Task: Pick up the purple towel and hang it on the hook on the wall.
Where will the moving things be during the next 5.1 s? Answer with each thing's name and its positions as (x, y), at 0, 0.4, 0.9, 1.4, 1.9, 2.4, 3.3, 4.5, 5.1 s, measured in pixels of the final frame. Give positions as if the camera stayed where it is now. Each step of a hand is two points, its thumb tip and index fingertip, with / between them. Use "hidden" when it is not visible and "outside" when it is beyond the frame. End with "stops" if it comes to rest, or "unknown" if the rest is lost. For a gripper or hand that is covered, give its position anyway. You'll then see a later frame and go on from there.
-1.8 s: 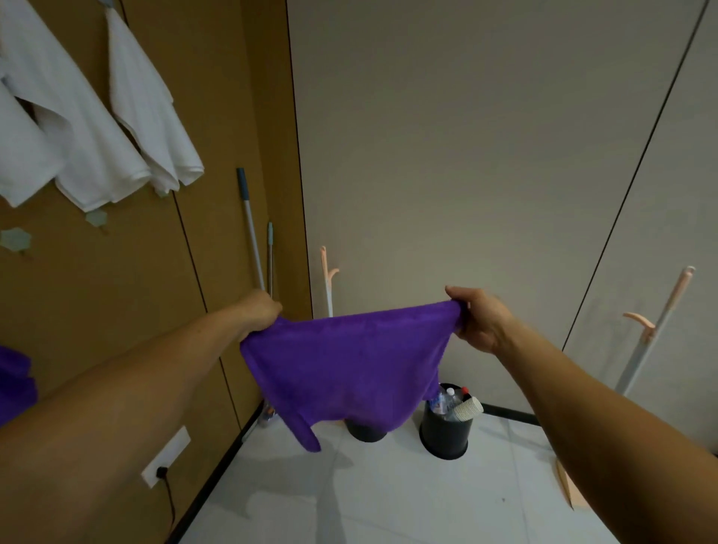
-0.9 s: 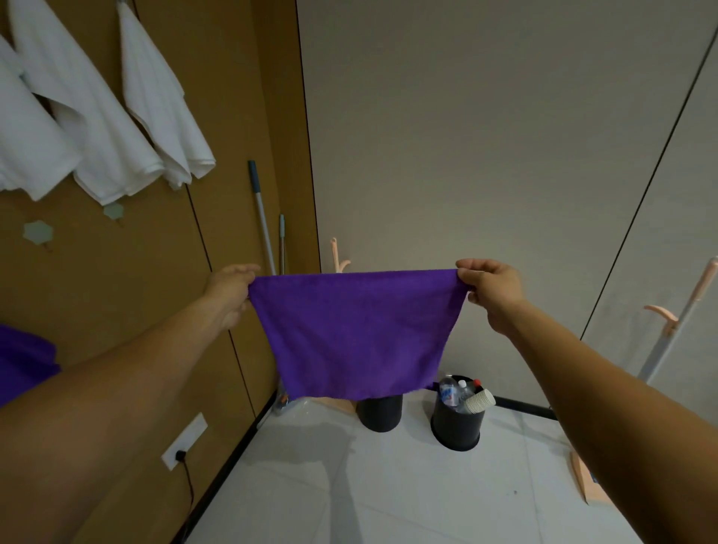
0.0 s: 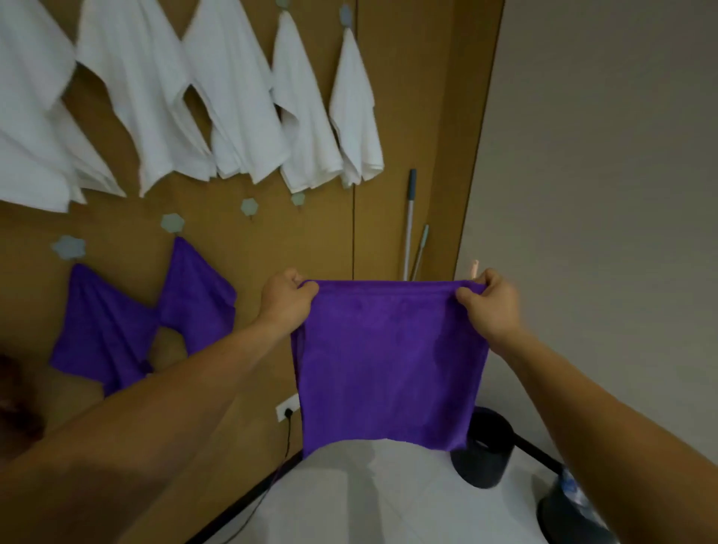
purple towel: (388, 365) (297, 337) (268, 293) (266, 255) (269, 274) (271, 270) (263, 277) (269, 280) (269, 280)
left hand: (309, 285)/(298, 292) (254, 246)/(256, 249) (250, 235)/(253, 248) (237, 211)/(230, 217) (249, 247)/(254, 253) (253, 234)/(241, 221) (256, 302)/(247, 293) (277, 310)/(268, 310) (384, 459)/(385, 424)
right hand: (459, 294)/(469, 293) (312, 284)/(314, 275) (277, 233)/(277, 236) (262, 207)/(263, 207) (261, 235)/(272, 238) (262, 236)/(259, 222) (273, 270)/(268, 257) (288, 285)/(299, 271) (418, 464)/(434, 456)

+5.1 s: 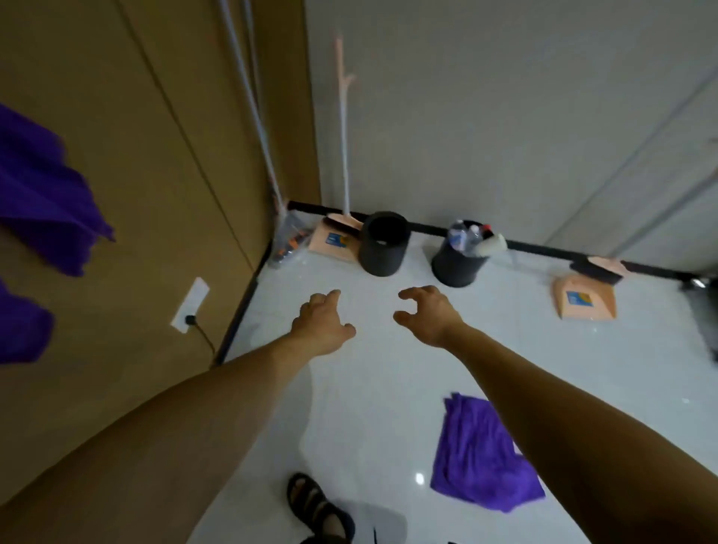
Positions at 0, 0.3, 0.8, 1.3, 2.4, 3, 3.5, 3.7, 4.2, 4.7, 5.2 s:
purple towel: (485, 454) (485, 454) (485, 454) (492, 455) (521, 313) (530, 251) (549, 183) (589, 167) (580, 210) (595, 172) (584, 228)
left hand: (354, 326)/(333, 290) (475, 419)/(460, 384) (448, 469)/(441, 450) (430, 455)/(425, 440) (537, 275)/(532, 274) (602, 111)/(594, 112) (616, 2)/outside (628, 41)/outside outside/(537, 35) outside outside/(707, 6)
right hand: (394, 313)/(400, 294) (534, 417)/(533, 405) (477, 474)/(479, 473) (459, 460)/(463, 461) (574, 264)/(567, 280) (610, 193)/(625, 142) (577, 186)/(573, 171) (663, 111)/(648, 117) (697, 165)/outside outside outside/(704, 12)

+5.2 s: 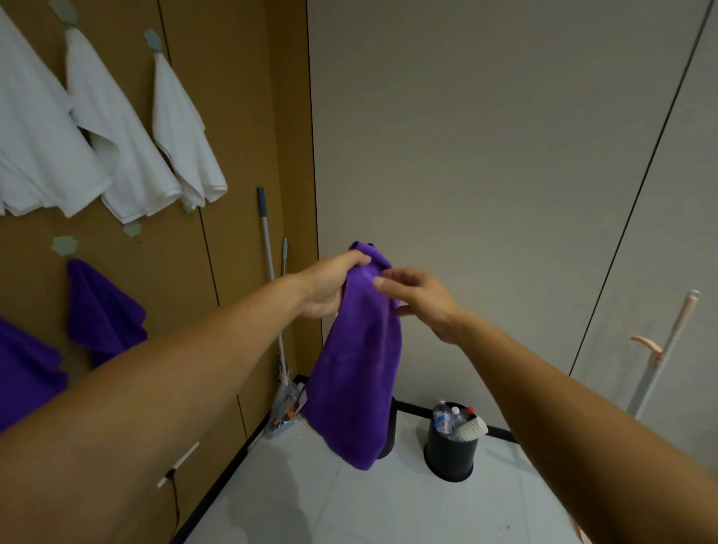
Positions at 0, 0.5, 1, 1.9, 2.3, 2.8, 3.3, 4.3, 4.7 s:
purple towel: (359, 361) (366, 375) (346, 367) (373, 389) (355, 383) (378, 349) (341, 359) (251, 351) (252, 311)
left hand: (373, 263)/(385, 277) (370, 273)/(387, 280) (360, 274)/(370, 274) (369, 334)/(361, 331) (366, 287)/(380, 297) (357, 240)/(376, 249) (279, 276)/(288, 282) (198, 301)/(204, 300) (165, 290)/(174, 279)
right hand: (372, 283)/(377, 279) (358, 302)/(367, 295) (370, 303)/(368, 305) (366, 301)/(375, 285) (390, 296)/(406, 320) (398, 313)/(360, 349) (384, 288)/(371, 289) (298, 290)/(303, 277) (290, 276)/(294, 276)

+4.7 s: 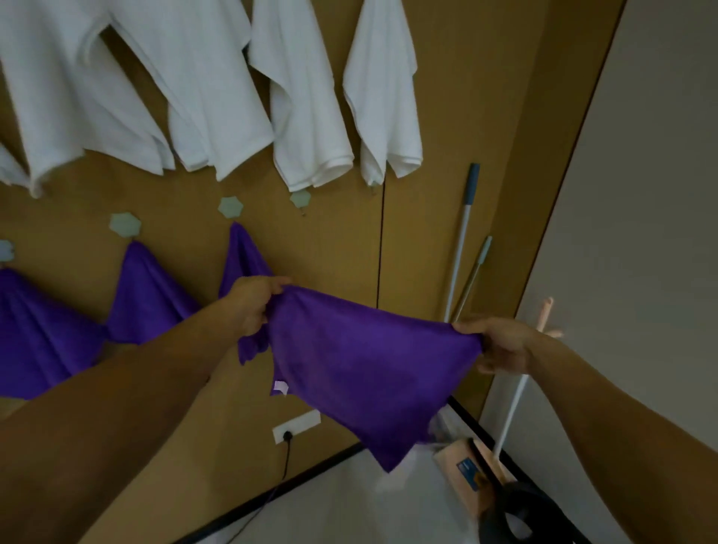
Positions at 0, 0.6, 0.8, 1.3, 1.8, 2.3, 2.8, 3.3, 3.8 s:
purple towel: (370, 365) (368, 361) (351, 363) (326, 301) (338, 290) (317, 256) (317, 264) (317, 269) (315, 280)
left hand: (280, 293)/(295, 281) (268, 289)/(274, 276) (270, 294)/(261, 294) (265, 258)/(265, 253) (315, 240)/(313, 245) (290, 211)/(290, 224) (292, 231)/(295, 250) (306, 236)/(298, 217) (301, 283)/(302, 269)
right hand: (449, 332)/(458, 330) (409, 283)/(408, 289) (396, 301)/(402, 297) (381, 247)/(381, 257) (341, 238)/(344, 242) (318, 215)/(320, 214) (312, 225)/(320, 230) (312, 238)/(307, 219) (315, 267)/(304, 245)

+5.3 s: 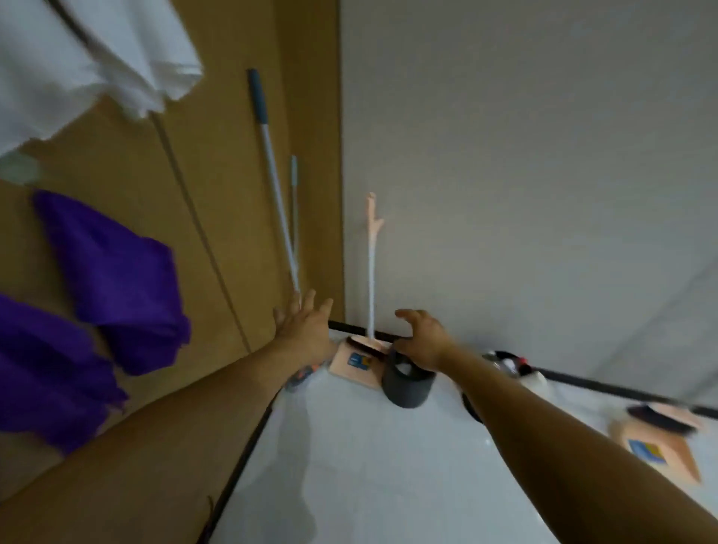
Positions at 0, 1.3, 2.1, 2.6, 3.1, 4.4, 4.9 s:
purple towel: hidden outside outside outside outside (595, 320) (588, 281)
left hand: (340, 342)/(327, 296) outside outside (699, 528)/(694, 516) outside/(697, 298) (493, 189)/(497, 208) (449, 206)/(455, 219)
right hand: (396, 343)/(398, 313) outside outside outside (708, 345)/(694, 337) (658, 255)/(622, 246) (657, 196)/(620, 198)

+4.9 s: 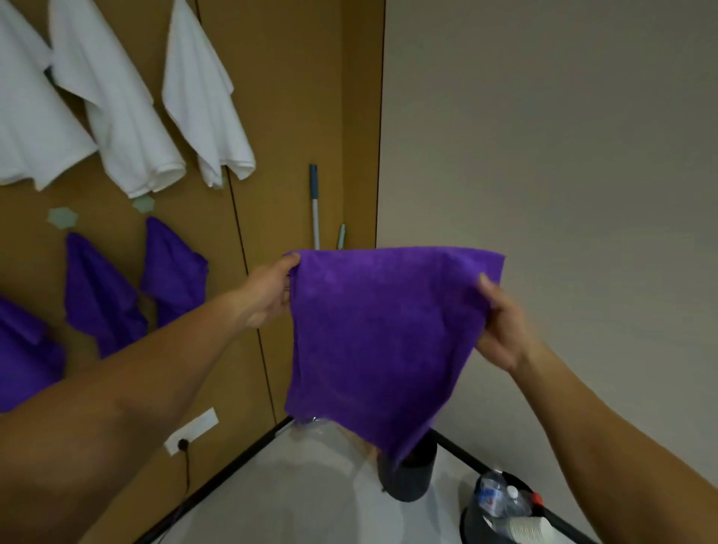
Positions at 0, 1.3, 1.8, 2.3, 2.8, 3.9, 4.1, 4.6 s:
purple towel: (384, 337) (325, 314) (326, 298) (276, 289) (256, 271) (237, 230) (235, 233) (240, 239)
left hand: (301, 258)/(313, 269) (254, 277)/(252, 278) (263, 266)/(257, 271) (224, 277)/(223, 274) (198, 241)/(200, 239) (206, 195)/(208, 204) (208, 202)/(210, 212) (218, 222)/(203, 225)
right hand: (466, 285)/(446, 283) (380, 263)/(382, 260) (361, 251)/(355, 246) (313, 261)/(316, 256) (289, 225)/(290, 233) (230, 187)/(239, 193) (228, 196)/(234, 199) (237, 206)/(238, 196)

